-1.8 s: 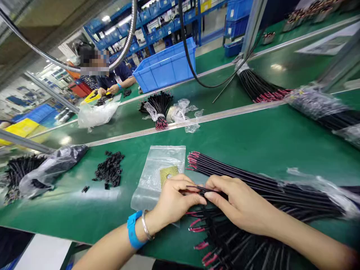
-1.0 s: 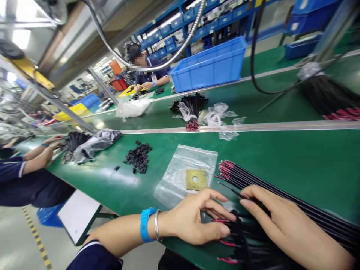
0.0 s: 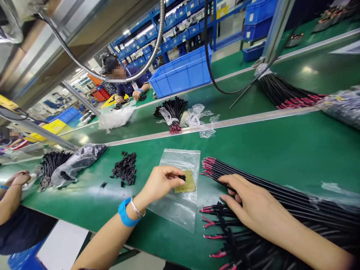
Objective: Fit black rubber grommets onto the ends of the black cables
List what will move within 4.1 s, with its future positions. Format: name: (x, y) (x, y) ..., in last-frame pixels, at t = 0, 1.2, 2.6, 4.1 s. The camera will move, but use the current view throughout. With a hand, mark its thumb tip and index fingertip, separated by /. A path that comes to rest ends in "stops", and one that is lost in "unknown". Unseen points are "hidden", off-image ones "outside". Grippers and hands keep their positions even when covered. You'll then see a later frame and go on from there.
black cable with red wire tip: (231, 188) (230, 194) (235, 210) hidden
black rubber grommet: (182, 178) (206, 187) (222, 210) hidden
left hand: (185, 182)/(183, 176) (209, 196)/(194, 177) (228, 230)/(226, 208) (137, 180)/(135, 177)
right hand: (226, 193)/(222, 182) (225, 194)/(222, 193) (237, 192)/(239, 191) (226, 196)/(220, 188)

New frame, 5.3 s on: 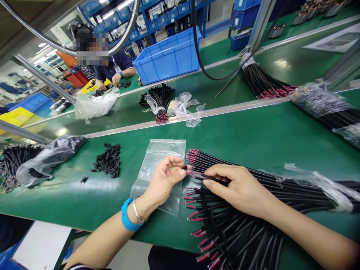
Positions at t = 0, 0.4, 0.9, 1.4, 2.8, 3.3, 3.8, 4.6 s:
black cable with red wire tip: (218, 181) (220, 181) (220, 180) (219, 182) (202, 183) hidden hidden hidden
black cable with red wire tip: hidden hidden hidden hidden hidden (218, 181) (210, 180) (217, 176)
black rubber grommet: (184, 169) (184, 170) (185, 172) (194, 177) (202, 183) hidden hidden hidden
black rubber grommet: hidden hidden hidden hidden hidden hidden (116, 175) (186, 168)
left hand: (185, 172)/(180, 162) (186, 177)/(183, 167) (187, 179)/(184, 166) (197, 188)/(191, 175) (185, 188)/(186, 176) (148, 178)/(151, 173) (114, 179)/(114, 177) (183, 172)/(180, 174)
right hand: (208, 181)/(206, 183) (208, 180)/(206, 181) (209, 180)/(207, 182) (210, 182)/(209, 182) (209, 182)/(208, 185) (209, 183)/(206, 183) (206, 181)/(205, 176) (209, 176)/(202, 174)

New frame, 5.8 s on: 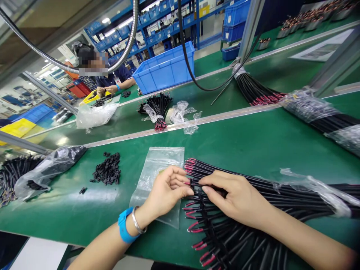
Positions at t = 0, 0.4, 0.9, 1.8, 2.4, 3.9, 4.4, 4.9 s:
black cable with red wire tip: (214, 188) (207, 187) (211, 190) (215, 201) hidden hidden hidden hidden
black cable with red wire tip: hidden hidden hidden hidden hidden (212, 180) (214, 179) (221, 183)
black rubber grommet: (193, 183) (201, 185) (204, 188) (204, 205) hidden hidden hidden hidden
black rubber grommet: hidden hidden hidden hidden hidden hidden (154, 169) (181, 175)
left hand: (195, 195)/(186, 178) (203, 192)/(202, 181) (209, 198)/(205, 185) (202, 213)/(208, 204) (205, 218)/(205, 204) (118, 173)/(119, 172) (153, 172)/(153, 169) (179, 177)/(177, 178)
right hand: (208, 188)/(201, 185) (210, 184)/(209, 188) (210, 184)/(212, 192) (212, 182)/(208, 184) (211, 188)/(212, 190) (206, 183)/(211, 179) (209, 180)/(213, 180) (212, 184)/(215, 184)

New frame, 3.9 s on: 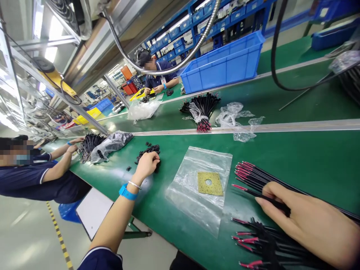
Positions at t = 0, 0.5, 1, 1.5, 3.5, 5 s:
black cable with red wire tip: (271, 201) (279, 200) (294, 208) (292, 206) hidden hidden
black rubber grommet: hidden (195, 166) (228, 181) (241, 181) hidden hidden
black rubber grommet: hidden hidden hidden hidden (159, 165) (231, 185)
left hand: (158, 161)/(158, 161) (196, 168)/(194, 166) (227, 182)/(223, 183) (244, 188)/(230, 186) (156, 168)/(157, 164) (237, 192)/(226, 179)
right hand: (261, 202)/(269, 199) (271, 199)/(278, 201) (279, 204)/(283, 206) (278, 203)/(277, 206) unknown

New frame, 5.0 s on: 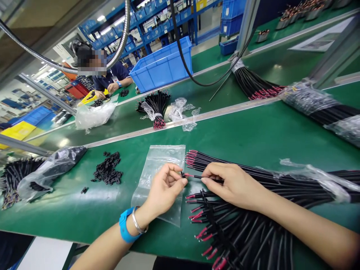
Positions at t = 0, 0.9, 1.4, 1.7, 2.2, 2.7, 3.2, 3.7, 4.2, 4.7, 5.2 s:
black cable with red wire tip: (214, 179) (207, 180) (216, 181) (216, 181) (210, 190) hidden hidden hidden hidden hidden hidden
black cable with red wire tip: hidden hidden hidden hidden hidden (204, 172) (207, 177) (211, 174) (213, 178) stops
black rubber grommet: (183, 175) (203, 180) (202, 181) (203, 182) (202, 191) hidden hidden hidden hidden hidden hidden
black rubber grommet: hidden hidden hidden hidden hidden hidden (124, 167) (148, 167) (166, 170) (187, 174) (185, 175)
left hand: (187, 180)/(179, 171) (208, 185)/(208, 175) (198, 184)/(197, 172) (200, 186)/(199, 176) (198, 202)/(200, 185) (141, 176)/(144, 170) (125, 170)/(123, 168) (149, 170)/(150, 164) (172, 181)/(182, 170) (186, 174)/(178, 165) (187, 182)/(179, 170)
right hand: (206, 179)/(208, 182) (208, 178)/(209, 185) (207, 181)/(209, 186) (207, 183)/(209, 188) (212, 175)/(214, 177) (209, 174)/(207, 168) (204, 176)/(202, 170) (207, 175)/(202, 169) (207, 181)/(201, 179) (206, 180)/(202, 180) (206, 179)/(204, 181)

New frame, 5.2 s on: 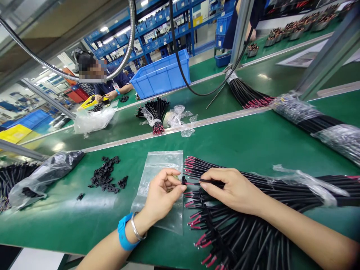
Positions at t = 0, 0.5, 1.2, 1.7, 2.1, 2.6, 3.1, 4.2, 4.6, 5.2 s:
black cable with red wire tip: hidden hidden hidden (208, 181) (209, 181) (209, 182) (209, 181) (208, 184) (210, 184) (206, 196)
black rubber grommet: (184, 181) (198, 186) (202, 185) hidden hidden hidden hidden hidden hidden hidden
black rubber grommet: hidden hidden hidden hidden (127, 174) (150, 176) (180, 178) (198, 183) (201, 184) (201, 197)
left hand: (186, 188)/(178, 176) (201, 195)/(199, 185) (210, 193)/(198, 165) (151, 191)/(154, 182) (132, 178)/(127, 174) (171, 185)/(175, 183) (177, 175)/(170, 171) (201, 190)/(196, 182) (206, 193)/(201, 183) (205, 220)/(202, 194)
right hand: (205, 185)/(202, 187) (207, 189)/(208, 191) (205, 187)/(210, 195) (203, 182)/(200, 182) (204, 183)/(201, 183) (204, 184)/(202, 184) (203, 183)/(200, 185) (206, 183)/(204, 187) (204, 185)/(206, 189) (208, 181)/(208, 182)

